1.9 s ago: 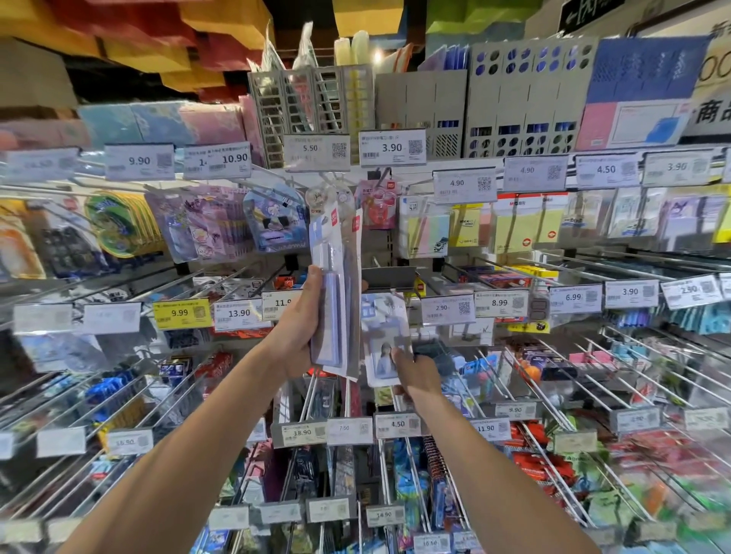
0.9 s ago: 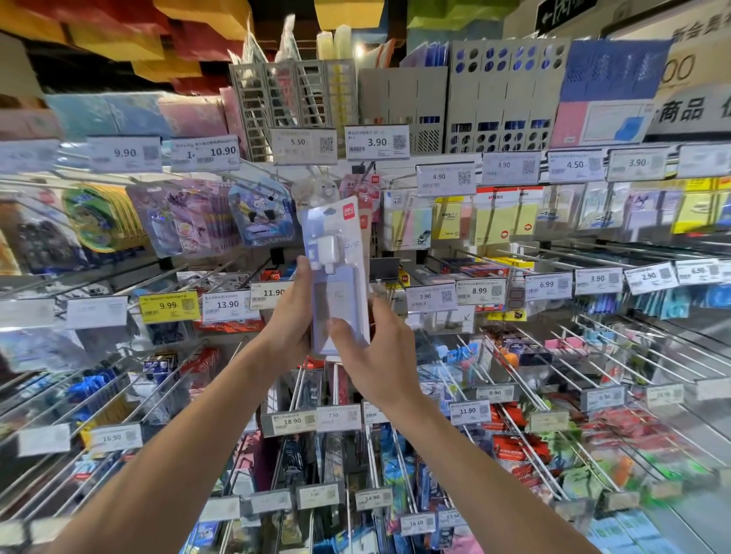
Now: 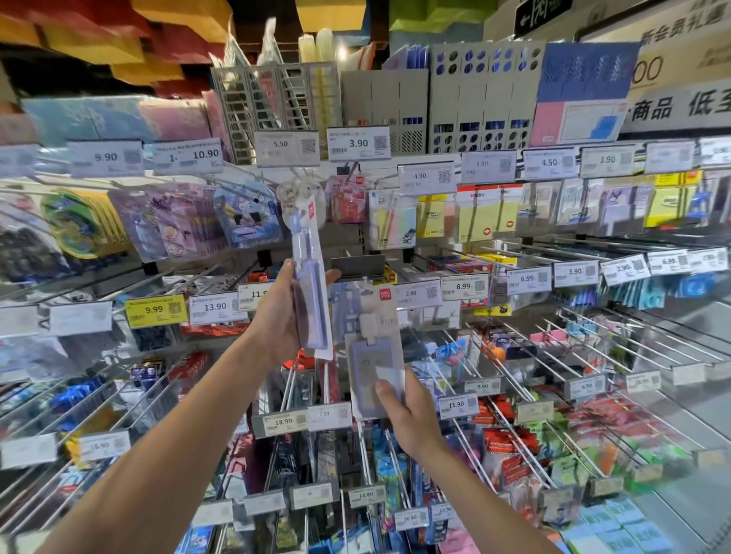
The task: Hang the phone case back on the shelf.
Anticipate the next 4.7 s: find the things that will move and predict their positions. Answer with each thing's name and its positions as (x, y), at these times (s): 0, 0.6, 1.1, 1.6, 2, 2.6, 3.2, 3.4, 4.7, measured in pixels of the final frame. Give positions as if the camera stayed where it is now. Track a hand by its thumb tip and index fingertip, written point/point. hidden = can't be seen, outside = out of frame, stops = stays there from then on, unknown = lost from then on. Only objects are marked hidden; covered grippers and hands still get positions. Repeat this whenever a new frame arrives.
lavender card case in blister pack: (376, 348) (360, 331) (366, 308) hidden hidden hidden hidden hidden hidden
lavender card case in blister pack: (311, 278) (317, 277) (327, 284) (344, 324) (370, 354) (367, 343) (360, 328) (364, 328) hidden
left hand: (288, 262)/(317, 262) (293, 264)/(325, 272) (300, 264)/(326, 275) (304, 262)/(332, 274) (306, 261)/(326, 269) (309, 261)/(328, 269) (316, 268)/(328, 272) (332, 281)/(337, 286) unknown
right hand: (377, 379)/(376, 377) (360, 342)/(372, 362) (367, 312)/(355, 347) (349, 369)/(348, 348) (368, 393)/(373, 376) (365, 382)/(370, 364) (359, 347)/(391, 340) (366, 363)/(385, 358) outside

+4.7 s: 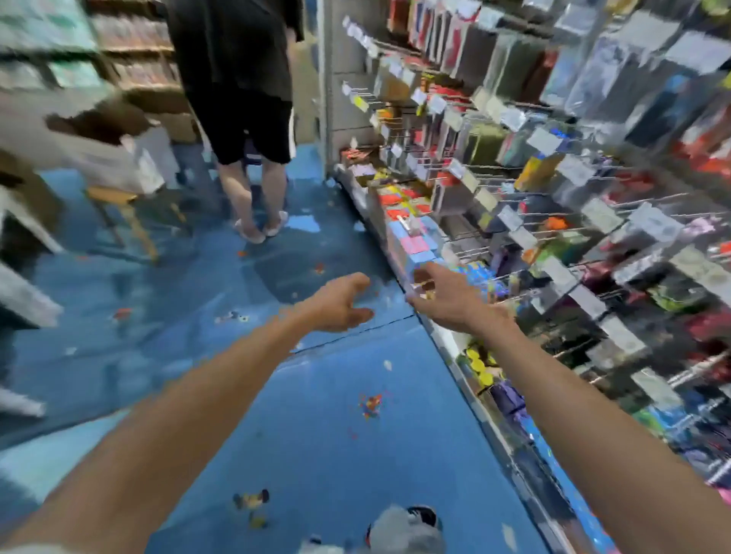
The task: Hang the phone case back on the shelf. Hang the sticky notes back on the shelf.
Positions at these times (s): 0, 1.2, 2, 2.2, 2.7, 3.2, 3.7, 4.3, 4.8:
left hand: (369, 314)/(365, 286) outside outside outside outside outside outside outside outside
right hand: (408, 301)/(414, 280) outside outside outside outside outside outside outside outside

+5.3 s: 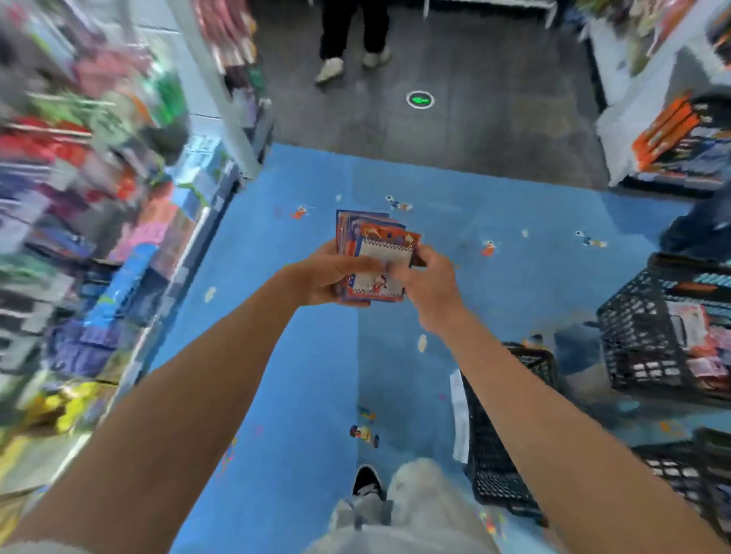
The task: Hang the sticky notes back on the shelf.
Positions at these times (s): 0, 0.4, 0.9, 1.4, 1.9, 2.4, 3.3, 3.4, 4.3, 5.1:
checkered Hello Kitty sticky notes with red header: (380, 264) (167, 191) outside outside outside outside outside outside outside outside
blue Hello Kitty sticky notes: hidden (106, 184) outside outside outside outside outside outside outside outside
bunch of red and blue sticky note packs: (348, 238) (86, 182) outside outside outside outside outside outside outside outside
left hand: (382, 273)/(381, 258) (119, 156)/(173, 187) outside outside outside outside outside outside outside outside
right hand: (382, 265)/(387, 255) (183, 193)/(175, 173) outside outside outside outside outside outside outside outside

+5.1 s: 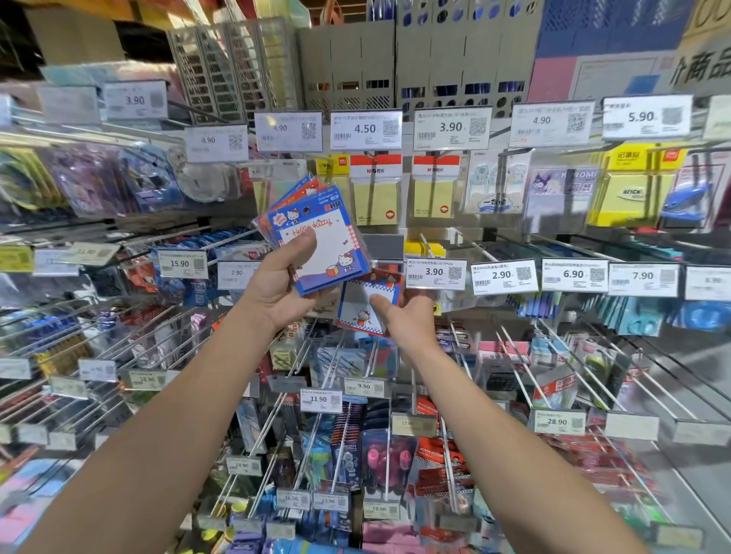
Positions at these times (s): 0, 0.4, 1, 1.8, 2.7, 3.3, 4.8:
checkered Hello Kitty sticky notes with red header: (368, 304) (372, 299) (382, 284) hidden hidden hidden hidden
blue Hello Kitty sticky notes: (321, 241) (323, 243) (323, 244) (330, 278) (361, 287) (366, 297) (385, 304)
checkered Hello Kitty sticky notes with red header: hidden hidden hidden hidden (300, 273) (307, 278) (336, 284)
bunch of red and blue sticky note packs: (291, 203) (294, 202) (295, 203) (293, 236) (287, 243) (296, 244) (331, 249)
hinged 6.99 price tag: (383, 246) (383, 246) (382, 261) stops
left hand: (323, 242)/(335, 230) (331, 242)/(337, 232) (332, 244)/(336, 232) (316, 255)/(330, 254) (320, 274)/(322, 264) (345, 295)/(340, 273) (373, 299)/(368, 285)
right hand: (372, 295)/(390, 313) (380, 300)/(392, 324) (389, 300)/(399, 320) (339, 292)/(359, 280) (360, 298)/(374, 274) (387, 261)/(397, 287) (388, 266)/(394, 270)

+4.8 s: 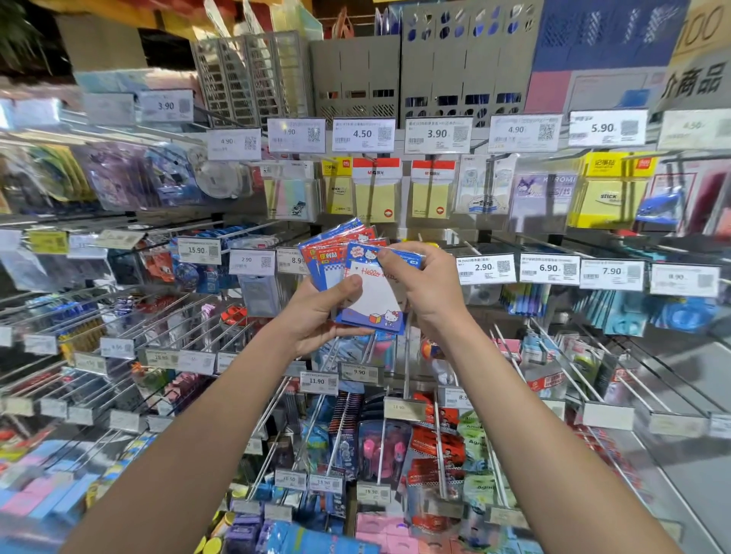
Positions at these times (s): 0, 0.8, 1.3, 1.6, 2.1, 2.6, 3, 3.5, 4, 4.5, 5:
blue Hello Kitty sticky notes: (376, 288) (367, 290) (372, 281) (393, 331) (392, 323) (373, 304) (367, 298) (367, 291) (370, 285) (374, 277) (374, 271)
checkered Hello Kitty sticky notes with red header: (333, 270) (327, 273) (320, 268) (325, 280) (327, 273) (325, 249) (317, 245) (315, 244) (315, 247) (318, 251) (324, 262)
bunch of red and blue sticky note packs: (330, 239) (325, 239) (310, 239) (302, 239) (315, 230) (301, 213) (293, 209) (292, 206) (291, 207) (298, 210) (304, 222)
left hand: (364, 283)/(362, 272) (360, 295)/(358, 278) (335, 269)/(332, 264) (322, 270)/(325, 269) (327, 262)/(328, 262) (317, 237)/(333, 247) (316, 230)/(338, 240) (311, 228)/(338, 240) (314, 229)/(339, 242) (321, 233)/(341, 246) (325, 260)/(333, 256)
right hand: (379, 255)/(384, 258) (372, 260)/(378, 269) (378, 297)/(377, 280) (399, 344)/(394, 325) (398, 333)/(393, 317) (380, 312)/(374, 299) (374, 307)/(372, 294) (375, 297)/(374, 294) (376, 292)/(379, 304) (380, 287)/(383, 295) (380, 288)/(381, 290)

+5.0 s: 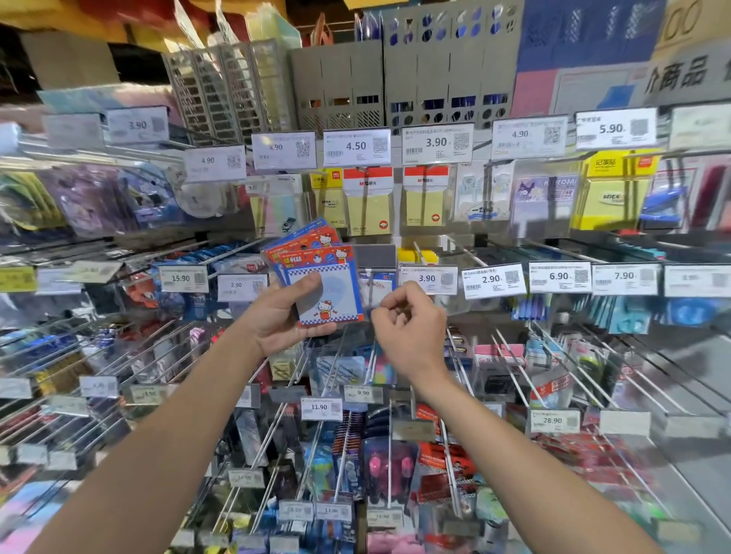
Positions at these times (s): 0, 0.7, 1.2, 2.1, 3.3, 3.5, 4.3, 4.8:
checkered Hello Kitty sticky notes with red header: (322, 286) (345, 314) (354, 322) (340, 336) (376, 339) (367, 318) (368, 310) (375, 308)
bunch of red and blue sticky note packs: (298, 243) (329, 266) (331, 273) (323, 285) (289, 303) (290, 301) (311, 328) (315, 328)
left hand: (325, 285)/(331, 276) (305, 273)/(350, 296) (324, 284)/(350, 305) (319, 284)/(351, 309) (286, 294)/(297, 301) (289, 293)/(300, 301) (313, 317)/(322, 321) (323, 323)/(331, 325)
right hand: (384, 309)/(385, 311) (364, 301)/(373, 288) (372, 311)/(390, 303) (348, 302)/(355, 303) (384, 348)/(383, 335) (375, 329)/(373, 317) (374, 316)/(375, 306) (379, 315)/(382, 319)

